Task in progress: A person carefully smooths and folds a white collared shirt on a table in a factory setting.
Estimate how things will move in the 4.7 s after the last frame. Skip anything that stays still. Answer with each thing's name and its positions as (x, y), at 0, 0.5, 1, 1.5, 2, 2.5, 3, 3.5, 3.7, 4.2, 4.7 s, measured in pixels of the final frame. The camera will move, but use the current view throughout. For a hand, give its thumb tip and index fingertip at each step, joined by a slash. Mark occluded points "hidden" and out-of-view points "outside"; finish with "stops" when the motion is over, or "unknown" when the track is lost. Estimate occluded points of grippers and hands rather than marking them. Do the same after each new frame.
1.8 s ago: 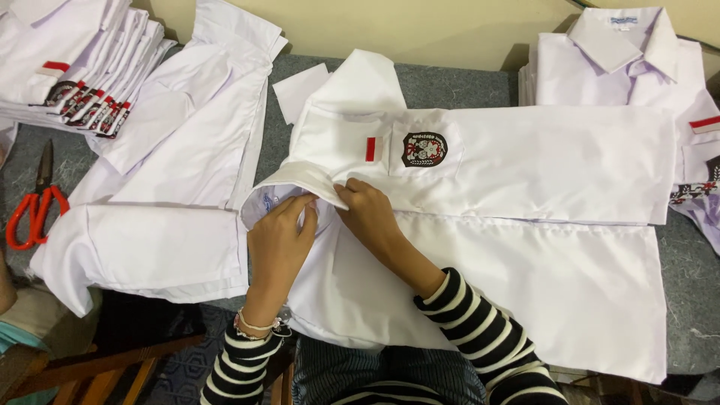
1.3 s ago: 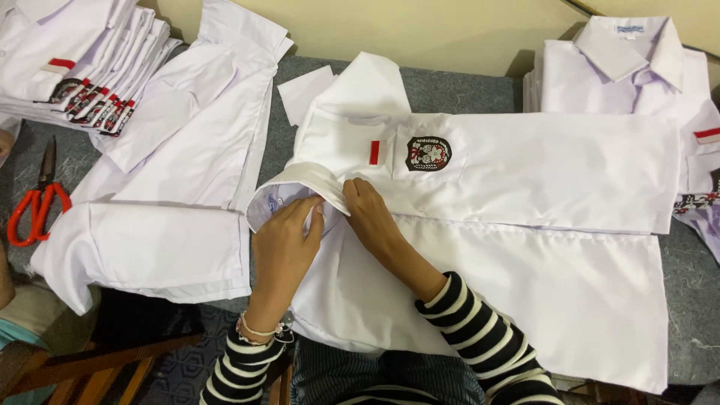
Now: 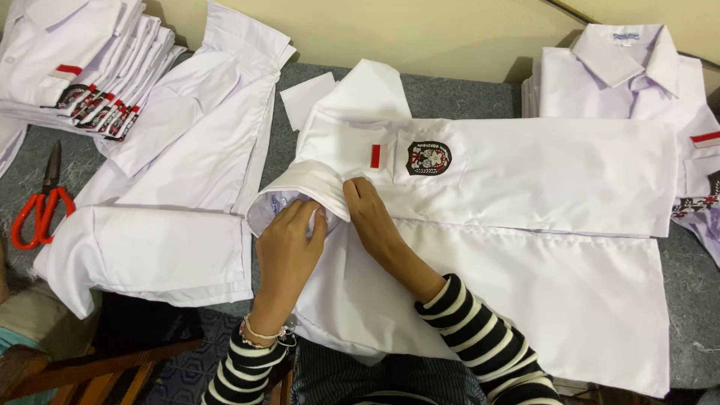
white collared shirt with pocket badge: (464, 226) (461, 226) (457, 227) (458, 226) (456, 228) (450, 228) (450, 230) (448, 225) (445, 226) stops
left hand: (318, 212)/(321, 210) (258, 205)/(269, 208) (255, 201)/(249, 187) (304, 213)/(300, 212) (309, 216)/(301, 211) (312, 214)/(299, 214) (311, 214)/(298, 214) (317, 223)/(298, 212) (315, 224)/(300, 212) (309, 215)/(306, 205) (308, 215)/(305, 205)
right hand: (356, 198)/(349, 197) (330, 224)/(317, 213) (333, 218)/(321, 201) (333, 214)/(325, 208) (324, 202)/(321, 206) (324, 202)/(317, 205) (344, 210)/(338, 202) (423, 232)/(409, 214) (473, 237)/(465, 220) (484, 214)/(482, 202) (445, 207)/(446, 203)

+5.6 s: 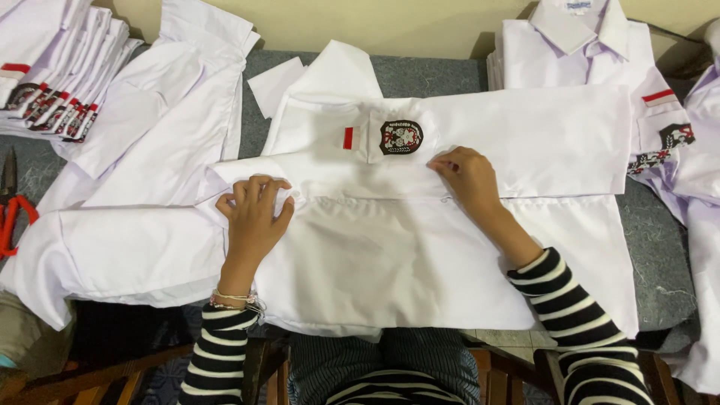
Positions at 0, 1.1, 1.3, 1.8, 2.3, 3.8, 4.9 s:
white collared shirt with pocket badge: (420, 198) (437, 203) (437, 203) (446, 202) (451, 202) (420, 202) (419, 201)
black and pink thread snips: hidden hidden hidden hidden (612, 280) (482, 142) (465, 168)
left hand: (289, 202)/(285, 191) (350, 219)/(354, 206) (442, 255)/(451, 247) (591, 246)/(549, 227) (606, 239)/(557, 220) (435, 162)/(433, 162) (430, 162)/(422, 162)
right hand: (430, 167)/(434, 163) (648, 234)/(643, 247) (607, 246)/(612, 250) (523, 271)/(532, 268) (587, 279)/(601, 274) (477, 144)/(477, 135) (452, 174)/(457, 163)

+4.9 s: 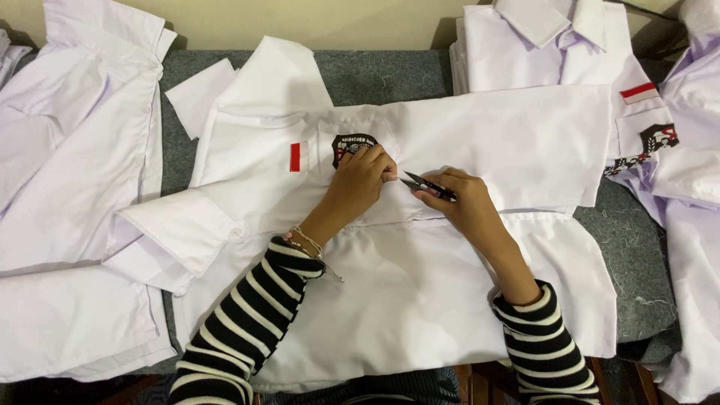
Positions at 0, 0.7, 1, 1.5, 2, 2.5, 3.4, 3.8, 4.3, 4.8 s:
white collared shirt with pocket badge: (382, 222) (382, 222) (384, 223) (382, 223) (382, 223) (383, 224) (386, 230) (386, 232) stops
black and pink thread snips: (430, 186) (433, 183) (429, 185) (418, 190) (414, 190) (415, 191) (445, 179) (614, 208) (622, 244) (631, 282)
left hand: (392, 175)/(383, 175) (397, 182)/(388, 176) (394, 176)/(387, 175) (394, 172)/(388, 175) (393, 171)/(390, 175) (393, 171)/(389, 176) (414, 175)/(413, 178) (419, 215)/(407, 177) (451, 303)/(465, 272) (430, 292)/(441, 250)
right hand: (415, 194)/(421, 180) (418, 190)/(425, 176) (417, 194)/(422, 178) (405, 198)/(409, 185) (402, 193)/(405, 188) (404, 194)/(405, 186) (414, 182)/(420, 191) (586, 189)/(577, 193) (598, 261)/(619, 236) (445, 224)/(444, 213)

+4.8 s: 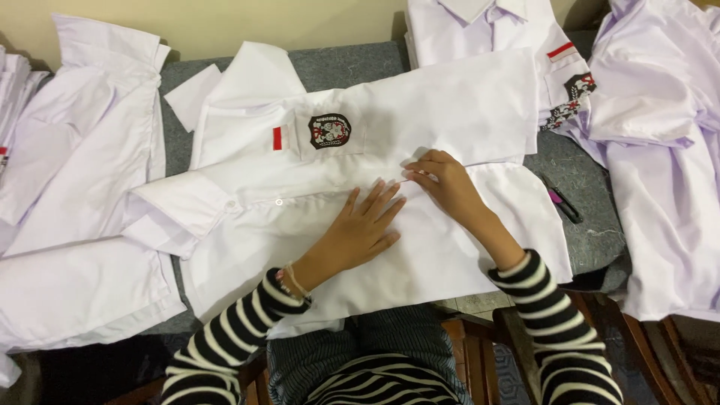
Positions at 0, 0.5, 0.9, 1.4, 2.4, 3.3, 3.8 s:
left hand: (398, 235)/(406, 200) (263, 221)/(265, 191) (241, 217)/(248, 196) (223, 208)/(232, 193) (225, 212)/(231, 201) (222, 218)/(231, 212) (262, 234)/(269, 211)
right hand: (407, 178)/(406, 169) (434, 174)/(436, 177) (519, 150)/(550, 132) (554, 119)/(563, 126) (556, 157)/(555, 151) (545, 168)/(542, 174) (551, 163)/(548, 171)

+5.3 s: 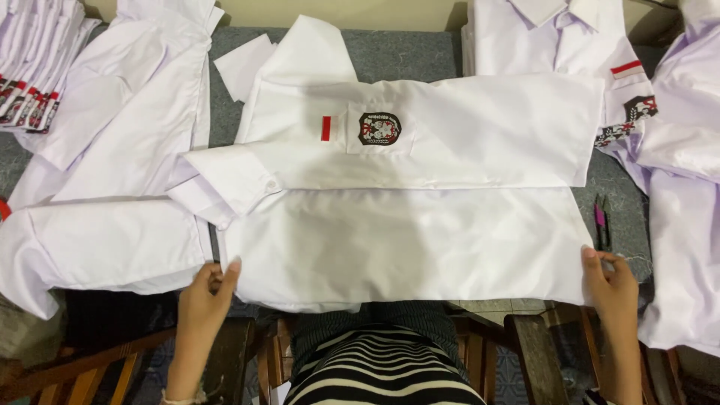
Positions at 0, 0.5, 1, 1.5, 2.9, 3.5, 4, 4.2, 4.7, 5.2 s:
left hand: (238, 266)/(235, 281) (239, 272)/(239, 278) (245, 262)/(230, 251) (308, 236)/(307, 204) stops
right hand: (587, 252)/(591, 261) (594, 249)/(596, 270) (554, 249)/(562, 244) (483, 267)/(482, 233) (551, 216)/(556, 190) (463, 234)/(467, 208) (410, 303)/(421, 304) (411, 303)/(424, 305) (407, 307)/(408, 295) (401, 288)/(397, 272)

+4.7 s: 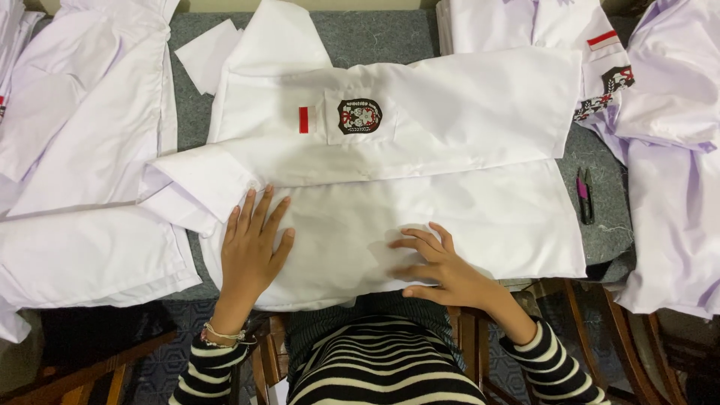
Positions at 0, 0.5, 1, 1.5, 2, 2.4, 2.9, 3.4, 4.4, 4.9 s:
left hand: (290, 230)/(288, 199) (290, 231)/(288, 200) (290, 230)/(288, 199) (210, 241)/(210, 226) (213, 217)/(154, 211) (207, 217)/(155, 209) (207, 216)/(155, 209) (205, 215)/(159, 211) stops
right hand: (398, 297)/(399, 284) (391, 277)/(386, 263) (393, 275)/(397, 272) (392, 301)/(407, 296) (295, 246)/(281, 225) (274, 208)/(275, 197) (289, 205)/(292, 205) (328, 293)/(328, 290) (314, 256)/(303, 223) (441, 201)/(444, 175)

